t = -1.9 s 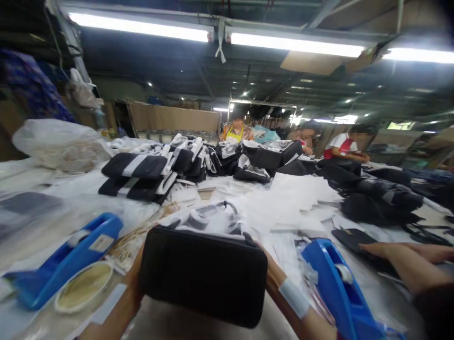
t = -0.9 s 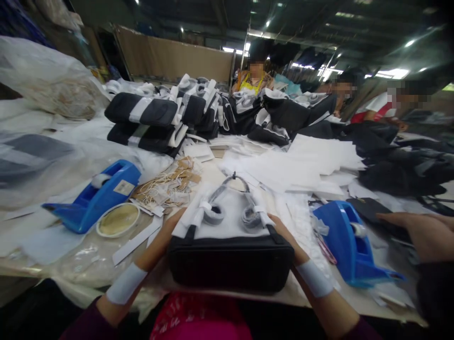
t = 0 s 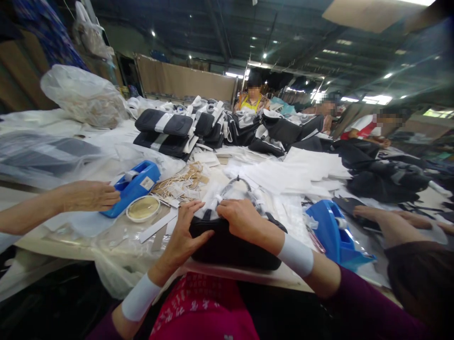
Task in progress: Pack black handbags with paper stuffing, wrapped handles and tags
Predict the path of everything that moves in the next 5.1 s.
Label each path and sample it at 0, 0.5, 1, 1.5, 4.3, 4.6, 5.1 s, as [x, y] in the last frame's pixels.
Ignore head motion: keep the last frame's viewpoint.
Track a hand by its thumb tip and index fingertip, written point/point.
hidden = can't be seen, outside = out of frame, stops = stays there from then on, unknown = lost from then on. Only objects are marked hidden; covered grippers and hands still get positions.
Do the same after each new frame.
black handbag with wrapped handles: [234, 236] [234, 233] [232, 223] [227, 228] [248, 226] [243, 227] [238, 225]
left hand: [212, 228]/[207, 206] [212, 225]/[207, 207] [208, 226]/[203, 209] [187, 217]/[190, 208] [201, 208]/[202, 194] [199, 225]/[205, 205] [208, 227]/[207, 219]
right hand: [230, 218]/[223, 218] [233, 215]/[236, 217] [234, 230]/[243, 217] [224, 231]/[227, 221] [283, 228]/[284, 210] [275, 230]/[278, 209] [273, 229]/[273, 208]

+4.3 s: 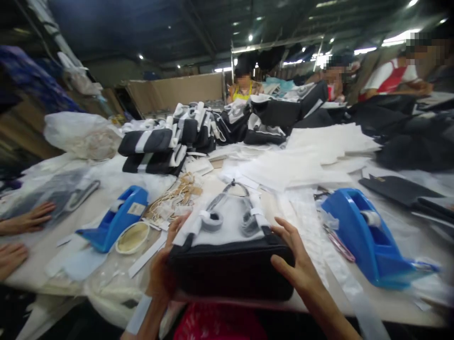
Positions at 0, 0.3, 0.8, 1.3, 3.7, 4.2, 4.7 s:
black handbag with wrapped handles: [231, 253] [223, 256] [218, 254] [227, 252] hidden hidden hidden
left hand: [173, 239]/[179, 218] [156, 271]/[178, 234] [178, 265]/[187, 247] [194, 242]/[186, 233] unknown
right hand: [274, 252]/[278, 221] [265, 254]/[273, 219] [259, 256]/[264, 221] [263, 243]/[266, 237] unknown

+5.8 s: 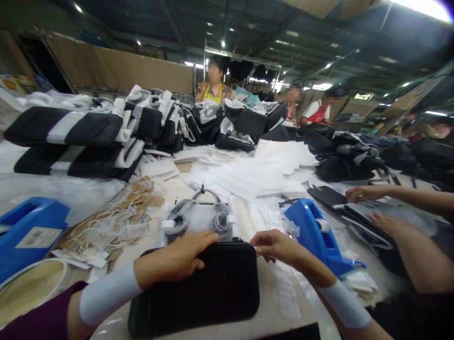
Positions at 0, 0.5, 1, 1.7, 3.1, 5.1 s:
black handbag with wrapped handles: [196, 279] [201, 246] [199, 258] [195, 277] [202, 264] [207, 253]
left hand: [199, 269]/[221, 246] [189, 275]/[219, 242] unknown
right hand: [257, 254]/[251, 252] [263, 263]/[257, 258] [242, 251]/[240, 250] [242, 264]/[240, 264] [203, 251]/[192, 252] [218, 207]/[214, 207]

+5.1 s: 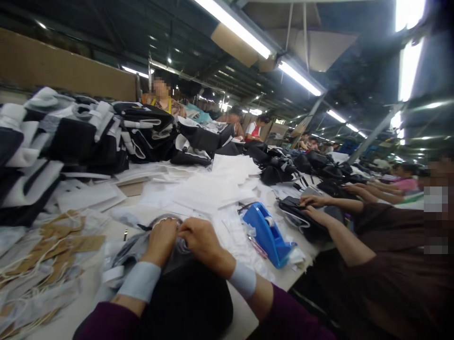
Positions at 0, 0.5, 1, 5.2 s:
black handbag with wrapped handles: [174, 288] [168, 291] [161, 299] [163, 335]
left hand: [181, 230]/[177, 227] [171, 225]/[173, 228] [170, 226]/[172, 229] unknown
right hand: [183, 230]/[178, 231] [230, 213]/[234, 212] [237, 231]/[226, 218] [152, 243]/[142, 240]

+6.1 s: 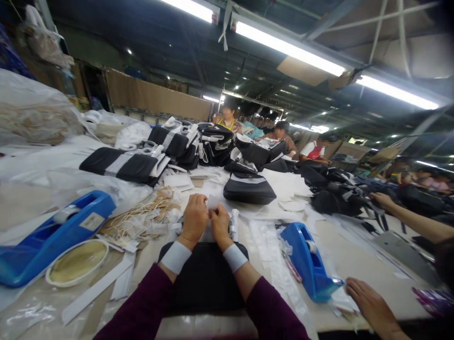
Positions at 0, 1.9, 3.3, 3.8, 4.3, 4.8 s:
left hand: [205, 207]/[209, 203] [220, 241]/[217, 237] unknown
right hand: [212, 212]/[212, 214] outside/[204, 332] unknown

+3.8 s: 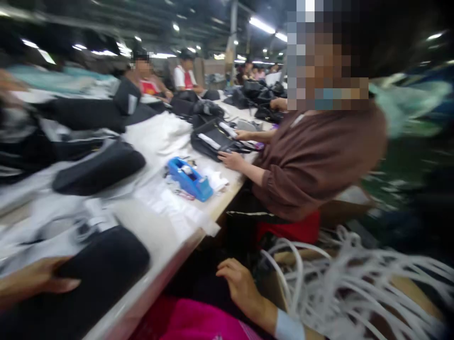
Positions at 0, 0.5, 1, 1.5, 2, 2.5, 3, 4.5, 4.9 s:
black handbag with wrapped handles: hidden [42, 314] [57, 307] [71, 300] [70, 306] [70, 302] [65, 303] hidden hidden
white tissue paper strip: hidden hidden hidden hidden [9, 287] [30, 285] [43, 298] hidden hidden
right hand: [223, 273]/[211, 277] [52, 288]/[28, 300] [51, 271]/[41, 284] unknown

